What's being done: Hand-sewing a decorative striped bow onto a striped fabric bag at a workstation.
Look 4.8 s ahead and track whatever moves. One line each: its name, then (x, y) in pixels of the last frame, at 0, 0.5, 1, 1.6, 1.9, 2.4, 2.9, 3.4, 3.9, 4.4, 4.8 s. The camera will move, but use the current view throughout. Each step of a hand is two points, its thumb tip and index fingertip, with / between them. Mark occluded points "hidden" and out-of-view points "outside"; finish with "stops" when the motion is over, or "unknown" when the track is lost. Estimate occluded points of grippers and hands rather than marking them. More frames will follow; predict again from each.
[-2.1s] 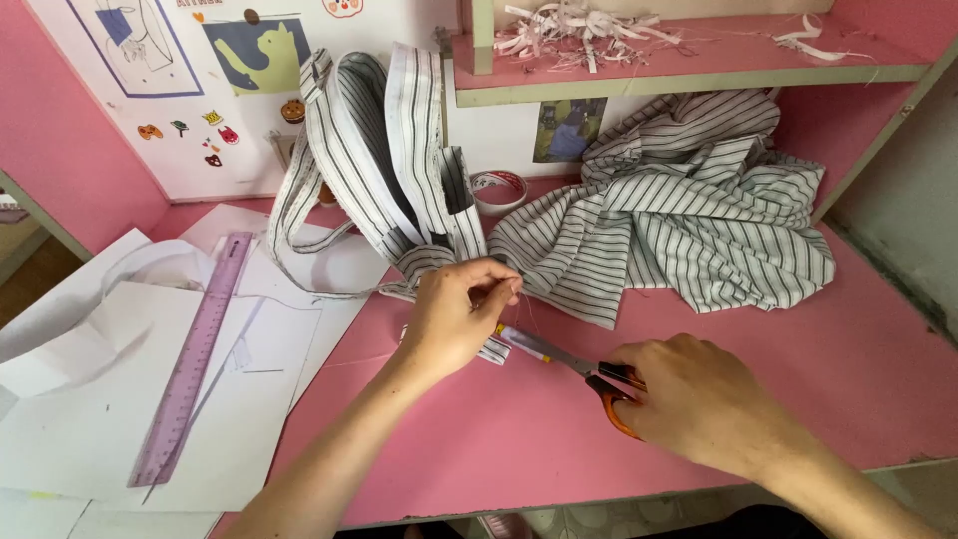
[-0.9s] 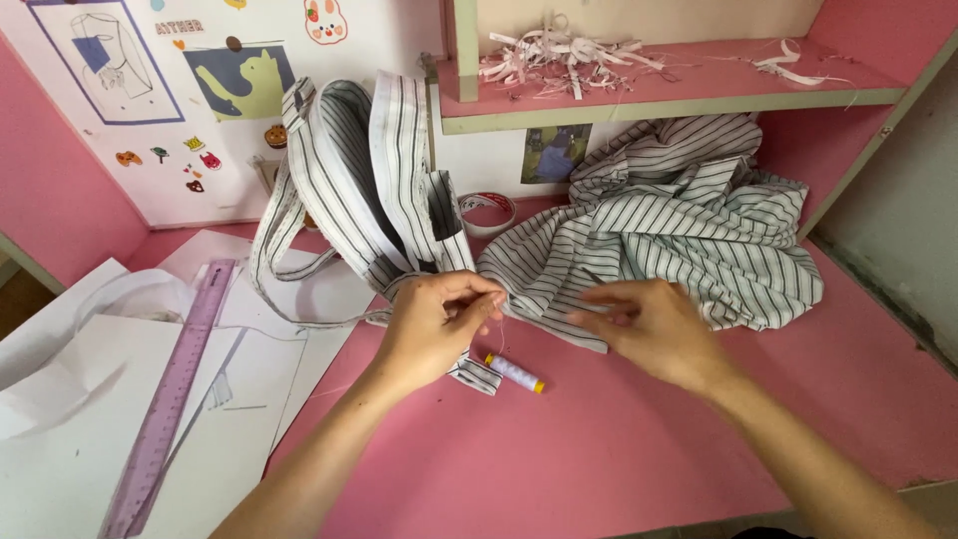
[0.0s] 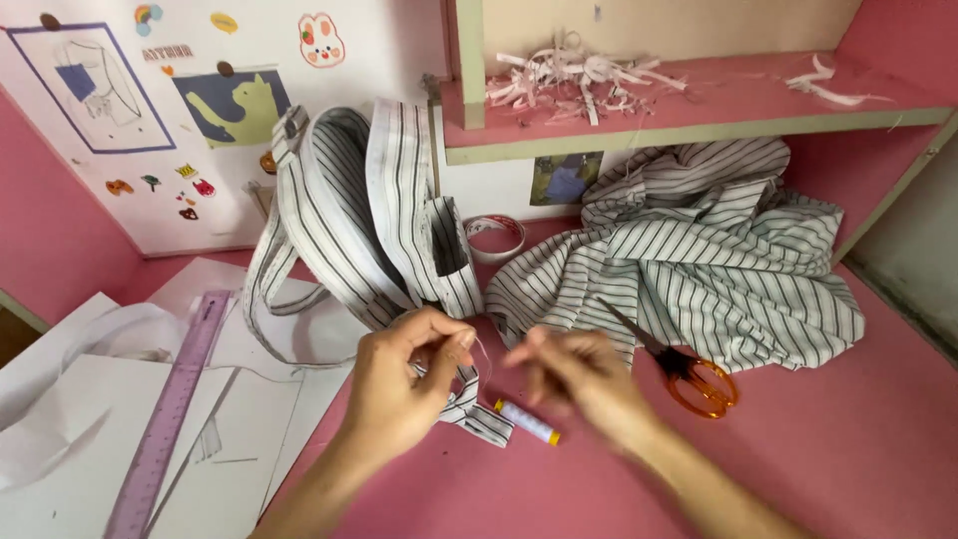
length of white thread: (476, 341) (513, 373) (513, 390) (521, 403) (514, 408) (512, 422) (510, 412) (505, 394) (506, 383) stops
sewing needle: (484, 353) (524, 371) (524, 368) (523, 365) (515, 377) (508, 404) (512, 409) (510, 383) hidden hidden hidden
left hand: (468, 342)/(474, 346) (490, 375)/(493, 385) (497, 389)/(494, 401) (515, 432)/(512, 436) (497, 382)/(497, 381) (500, 406)/(509, 386) (501, 403)/(498, 408) (493, 393)/(490, 398) (493, 380)/(496, 380) (493, 377)/(499, 378) (486, 378)/(489, 385)
right hand: (537, 335)/(507, 368) (529, 349)/(520, 341) (523, 364)/(511, 334) (514, 380)/(530, 346) (506, 401)/(518, 359) (507, 437)/(495, 373) (515, 440)/(489, 344) (518, 392)/(513, 385) (516, 383)/(502, 376) (513, 383)/(502, 378) (506, 396)/(495, 368)

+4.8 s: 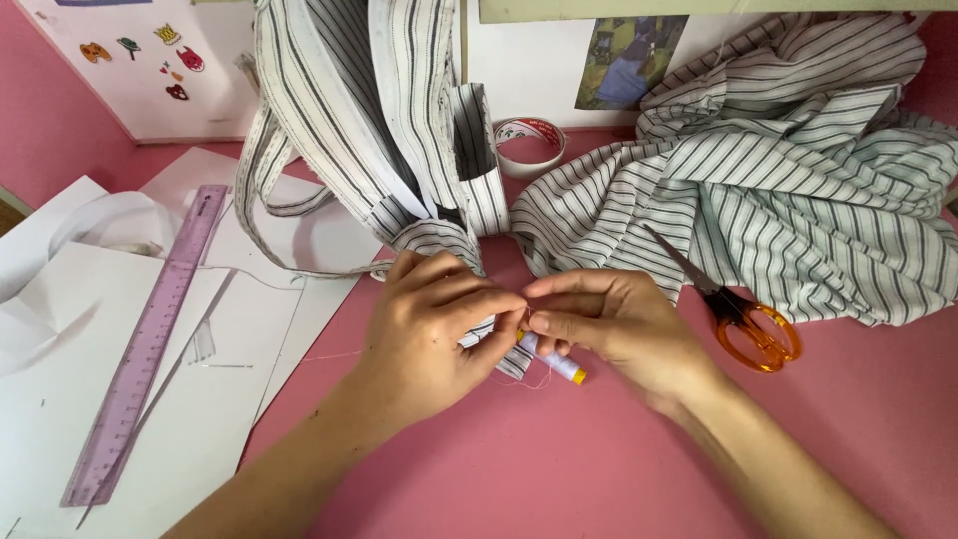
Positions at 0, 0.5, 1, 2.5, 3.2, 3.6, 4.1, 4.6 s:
right hand: (533, 326)/(522, 293) (549, 306)/(527, 335) (554, 313)/(540, 301) (547, 306)/(537, 293) (543, 312)/(534, 300) (541, 307)/(520, 307) (537, 324)/(521, 316) (546, 317)/(534, 299)

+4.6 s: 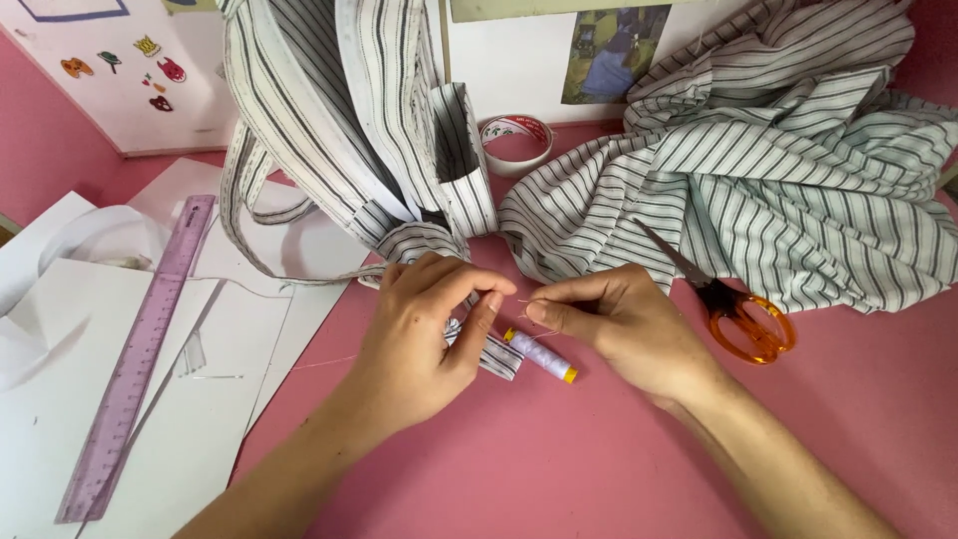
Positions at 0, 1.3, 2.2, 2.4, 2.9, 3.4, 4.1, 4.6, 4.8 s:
length of white thread: (516, 310) (518, 309) (511, 307) (509, 279) (575, 260) (592, 364) (506, 279) (501, 294) (502, 290)
sewing needle: (524, 301) (523, 305) (516, 309) (552, 298) (757, 280) (781, 300) (815, 329) stops
left hand: (489, 298)/(507, 296) (503, 301)/(510, 306) (484, 301)/(490, 314) (448, 254)/(459, 267) (382, 214)/(376, 221) (496, 304)/(487, 323) (486, 294)/(486, 291) (488, 289)/(488, 292) (499, 299)/(489, 242)
right hand: (533, 317)/(520, 299) (529, 318)/(517, 308) (528, 323)/(509, 314) (559, 304)/(545, 302) (771, 287)/(749, 277) (688, 259)/(679, 226) (529, 284)/(506, 277) (499, 310)/(484, 301) (501, 304)/(482, 299)

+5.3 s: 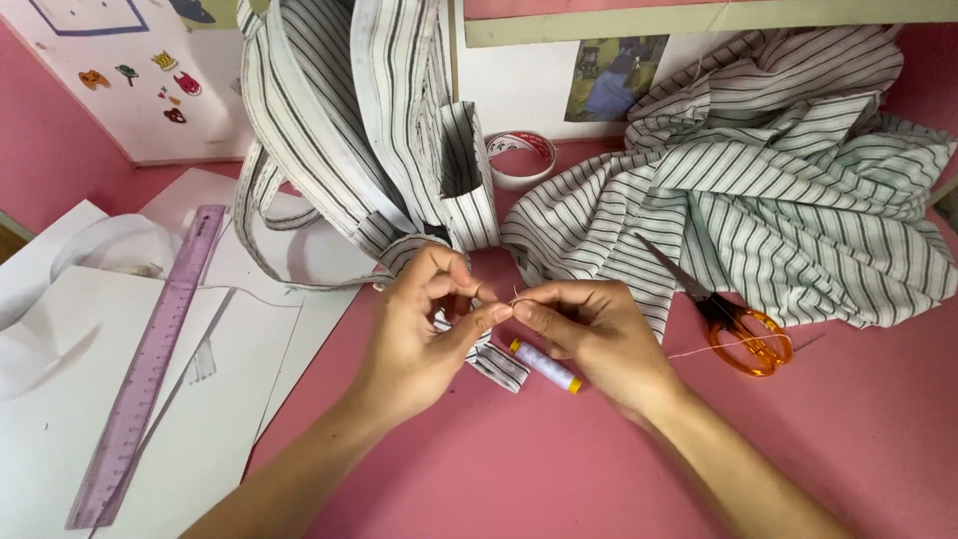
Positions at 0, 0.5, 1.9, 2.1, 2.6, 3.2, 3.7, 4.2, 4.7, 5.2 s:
left hand: (507, 313)/(473, 295) (512, 316)/(533, 296) (477, 304)/(504, 303) (487, 303)/(491, 304) (499, 315)/(499, 312) (505, 309)/(502, 309) (505, 318)/(498, 314) (502, 307)/(500, 290) (481, 285)/(485, 280) (538, 339)/(540, 313)

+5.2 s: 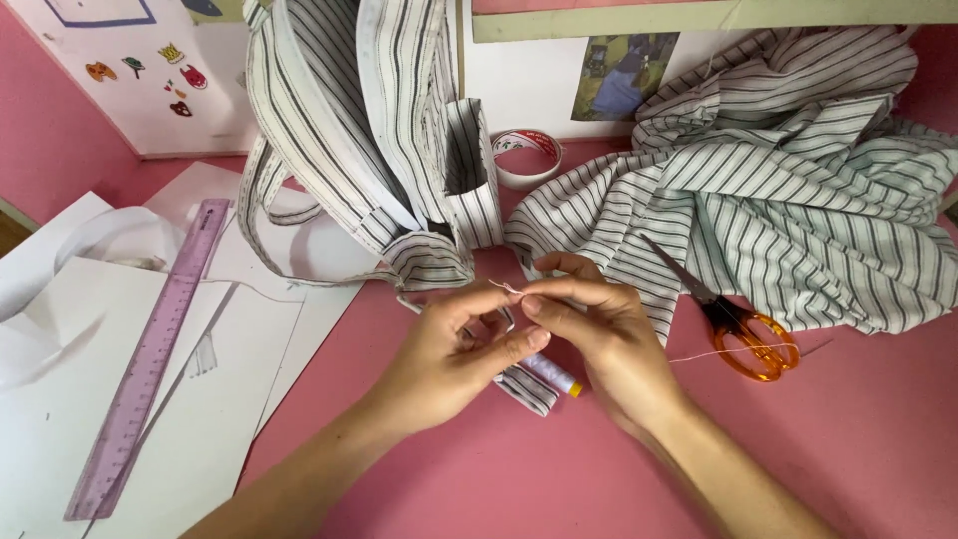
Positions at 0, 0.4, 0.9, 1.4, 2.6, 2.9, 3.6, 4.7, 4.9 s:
length of white thread: (513, 293) (516, 298) (537, 325) (535, 319) (520, 307) (532, 323) (540, 336) (500, 286) (526, 280)
left hand: (542, 338)/(545, 312) (556, 358)/(555, 358) (553, 368)/(561, 363) (523, 329)/(531, 306) (534, 335)/(540, 343) (540, 345)/(545, 353) (524, 347)/(540, 349) (473, 265)/(479, 271) (504, 294)/(510, 306)
right hand: (523, 308)/(511, 293) (511, 314)/(498, 302) (537, 303)/(526, 283) (539, 294)/(527, 282) (528, 315)/(517, 294) (530, 308)/(519, 289) (528, 305)/(520, 284) (525, 302)/(513, 319) (562, 270)/(535, 270)

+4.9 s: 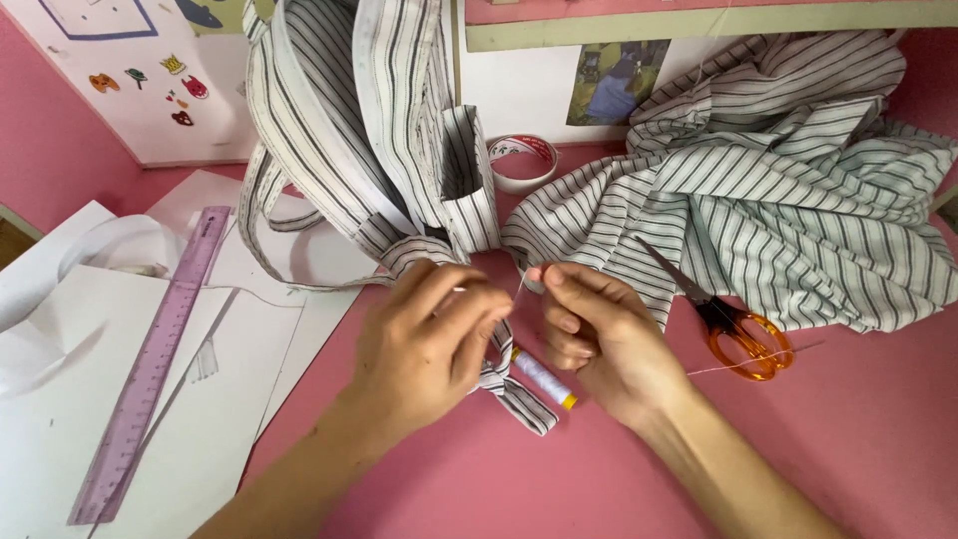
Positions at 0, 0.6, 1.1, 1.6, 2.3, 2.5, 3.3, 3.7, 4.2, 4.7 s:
length of white thread: (521, 284) (508, 301) (515, 294) (513, 303) (511, 309) (515, 302) (507, 301) (503, 303) (506, 297) (521, 295)
left hand: (498, 298)/(504, 310) (494, 288)/(505, 292) (498, 305)/(517, 278) (488, 305)/(501, 311) (496, 322)/(499, 324) (500, 311)/(496, 302) (488, 296)/(499, 295) (487, 291)/(495, 288) (524, 334)/(532, 330) (526, 333)/(541, 334)
right hand: (555, 274)/(529, 274) (511, 310)/(497, 303) (515, 301)/(506, 291) (519, 310)/(501, 302) (517, 307)/(508, 307) (521, 300)/(511, 303) (517, 315)/(500, 305) (512, 321)/(498, 312) (502, 321)/(495, 295) (518, 306)/(513, 285)

